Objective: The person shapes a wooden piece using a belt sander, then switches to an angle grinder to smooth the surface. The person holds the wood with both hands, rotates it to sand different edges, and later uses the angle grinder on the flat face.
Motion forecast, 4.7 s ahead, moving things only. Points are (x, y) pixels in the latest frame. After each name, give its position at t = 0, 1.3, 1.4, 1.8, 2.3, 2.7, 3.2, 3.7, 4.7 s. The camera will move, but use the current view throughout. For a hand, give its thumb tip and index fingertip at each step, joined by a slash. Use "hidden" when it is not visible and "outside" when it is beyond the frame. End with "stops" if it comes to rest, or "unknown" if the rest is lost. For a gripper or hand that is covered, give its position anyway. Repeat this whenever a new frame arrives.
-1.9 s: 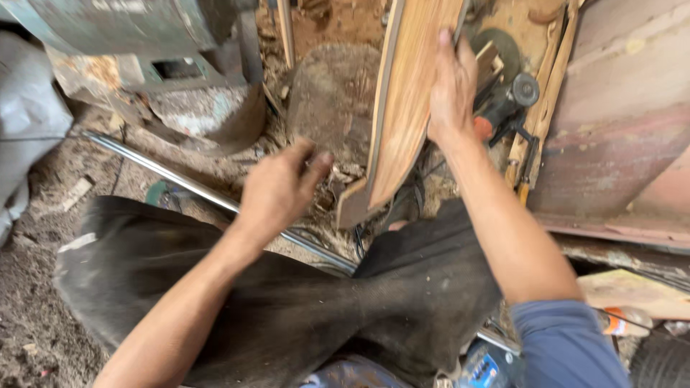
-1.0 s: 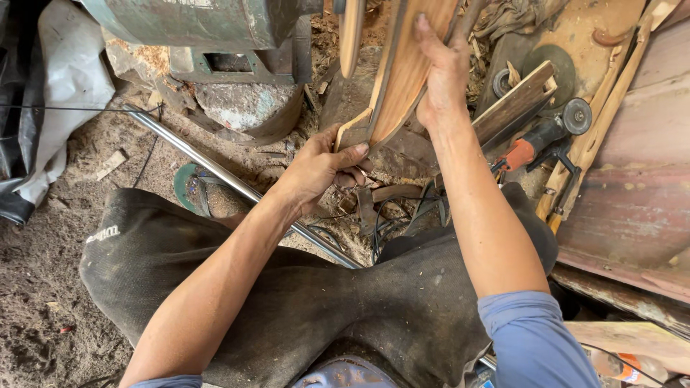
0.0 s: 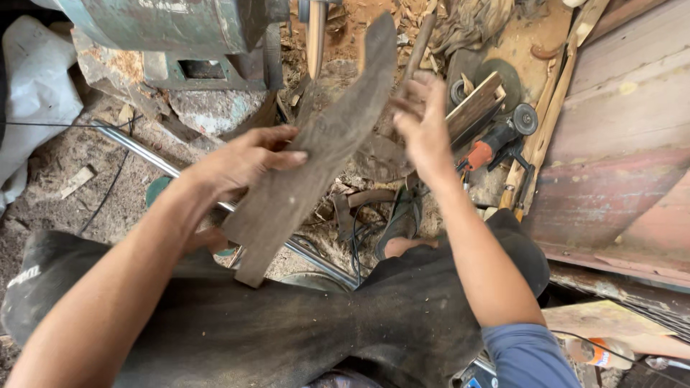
curved wooden sheath piece: (316, 153) (275, 128) (277, 129) (275, 126) (274, 125) (272, 126) stops
left hand: (304, 164)/(299, 135) (262, 121)/(247, 125) (263, 120)/(248, 127) (262, 117)/(247, 127) (258, 117)/(243, 127) (257, 116)/(242, 124) (257, 115)/(242, 120) (256, 114)/(241, 120) (258, 123)/(239, 124)
right hand: (392, 109)/(409, 80) (352, 72)/(351, 57) (353, 72)/(352, 60) (354, 71)/(354, 54) (350, 72)/(352, 51) (349, 73)/(350, 56) (348, 74)/(351, 57) (348, 75)/(350, 59) (354, 81)/(353, 62)

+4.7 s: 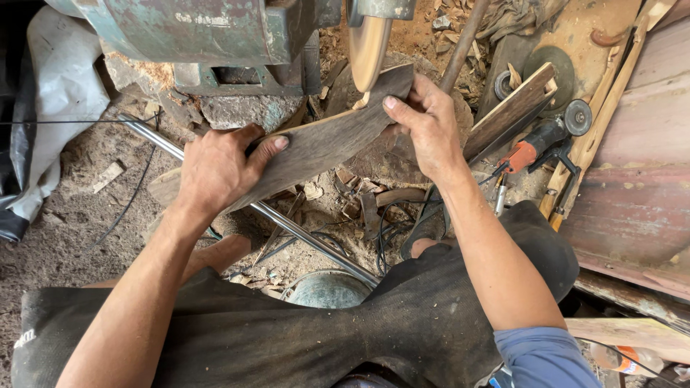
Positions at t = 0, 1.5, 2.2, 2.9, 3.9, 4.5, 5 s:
left hand: (282, 146)/(261, 142) (290, 135)/(270, 135) (285, 133)/(268, 133) (282, 134)/(264, 136) (280, 137)/(262, 134) (282, 157)/(256, 147) (270, 178)/(275, 176)
right hand: (388, 102)/(388, 79) (390, 85)/(391, 66) (387, 88)/(389, 67) (384, 90)/(385, 71) (383, 90)/(383, 76) (389, 109)/(384, 90) (407, 141)/(417, 110)

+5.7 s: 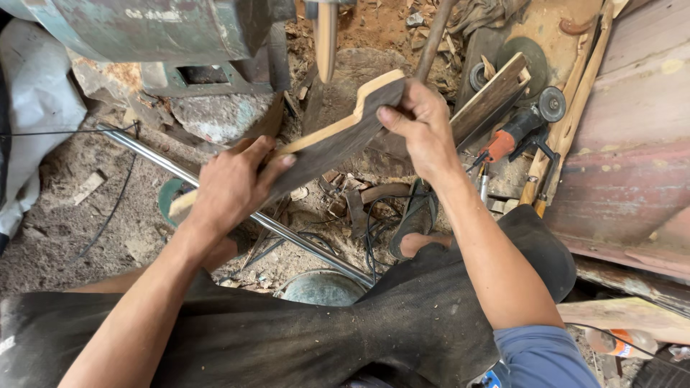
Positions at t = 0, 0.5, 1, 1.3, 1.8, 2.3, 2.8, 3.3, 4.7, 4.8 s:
curved wooden sheath piece: (300, 160) (269, 146) (263, 142) (262, 143) (256, 141) (252, 137) (252, 138) (250, 138) (306, 168) (300, 173)
left hand: (289, 158)/(274, 150) (287, 131)/(264, 124) (277, 124)/(256, 118) (277, 123)/(255, 118) (276, 120)/(254, 115) (274, 116)/(249, 110) (274, 113)/(250, 107) (275, 113)/(249, 106) (308, 183)/(295, 154) (306, 169)/(292, 146)
right hand: (384, 110)/(380, 95) (360, 91)/(357, 74) (352, 86)/(350, 75) (356, 91)/(353, 74) (355, 87)/(352, 74) (353, 87)/(351, 73) (353, 87)/(351, 74) (353, 88)/(350, 75) (388, 138)/(381, 126) (378, 124)/(374, 109)

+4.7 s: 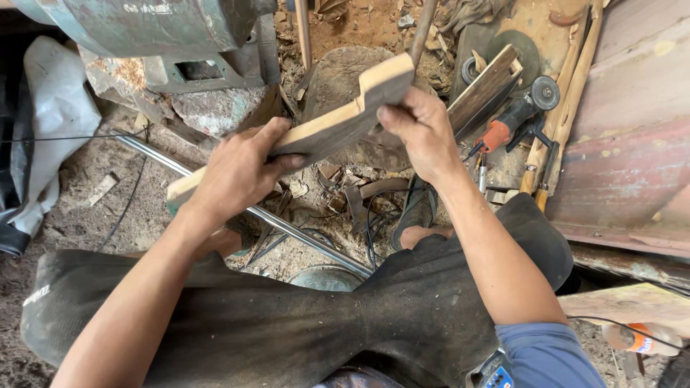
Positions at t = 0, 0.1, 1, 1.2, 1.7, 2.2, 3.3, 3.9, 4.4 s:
curved wooden sheath piece: (302, 143) (297, 151) (261, 126) (265, 123) (262, 124) (253, 123) (430, 55) (376, 17) (358, 14)
left hand: (304, 157)/(291, 131) (302, 144)/(290, 126) (285, 104)/(265, 92) (284, 104)/(267, 94) (282, 103)/(262, 91) (279, 117)/(259, 103) (359, 178)/(335, 135) (337, 109)/(342, 117) (332, 75)/(336, 85)
right hand: (379, 112)/(372, 101) (369, 102)/(366, 88) (347, 81)/(346, 73) (351, 78)/(350, 70) (349, 78)/(346, 66) (352, 93)/(351, 82) (420, 103)/(421, 84) (372, 20)/(376, 6) (361, 1)/outside

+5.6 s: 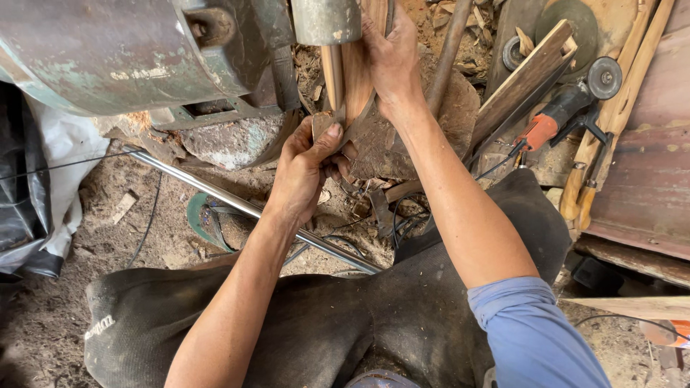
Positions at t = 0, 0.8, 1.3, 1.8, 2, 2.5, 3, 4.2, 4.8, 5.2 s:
curved wooden sheath piece: (358, 54) (361, 52) (360, 54) (378, 62) (385, 56) (376, 32) (368, 49) (364, 50) (367, 54) (368, 38)
left hand: (337, 125)/(342, 126) (336, 128)/(340, 133) (334, 145)/(338, 149) (339, 184)/(331, 179) (343, 170)/(330, 161) (337, 126)/(340, 127) (335, 123)/(339, 129) (332, 163)/(334, 168) (340, 192)/(343, 194) (346, 155)/(343, 148)
right hand: (357, 17)/outside (360, 26)/outside (355, 45)/(366, 25) (383, 66)/(371, 62) (405, 48)/(391, 39) (385, 2)/outside (376, 2)/outside (355, 46)/(364, 36) (358, 54)/(394, 35) (359, 24)/(370, 1)

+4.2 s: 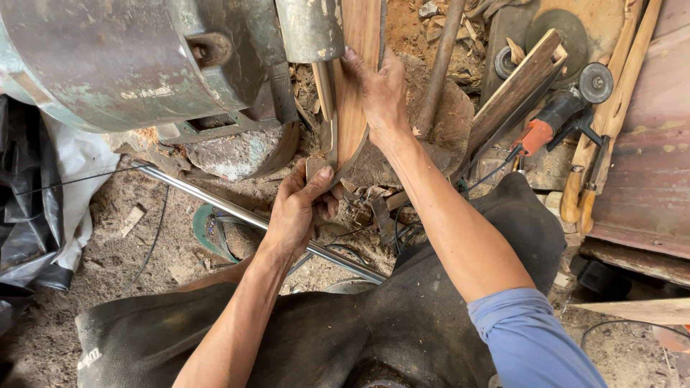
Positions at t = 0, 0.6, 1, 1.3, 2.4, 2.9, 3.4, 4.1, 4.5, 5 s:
curved wooden sheath piece: (355, 59) (357, 63) (358, 47) (355, 48) (346, 100) (338, 127) (337, 109) (344, 98) (346, 83) (350, 75)
left hand: (327, 166)/(329, 171) (335, 194)/(339, 196) (340, 158)/(338, 152) (336, 164)/(336, 159) (347, 252)/(347, 243) (356, 288)/(362, 275) (343, 250)/(348, 242) (342, 207)/(347, 204) (342, 178)/(343, 177) (341, 165)/(342, 164)
right hand: (346, 56)/(356, 47) (350, 63)/(384, 45) (349, 35)/(359, 13) (345, 41)/(363, 12) (338, 133)/(346, 104) (335, 175)/(345, 135) (330, 136)/(340, 103) (334, 89)/(347, 58) (342, 56)/(345, 32) (347, 43)/(349, 24)

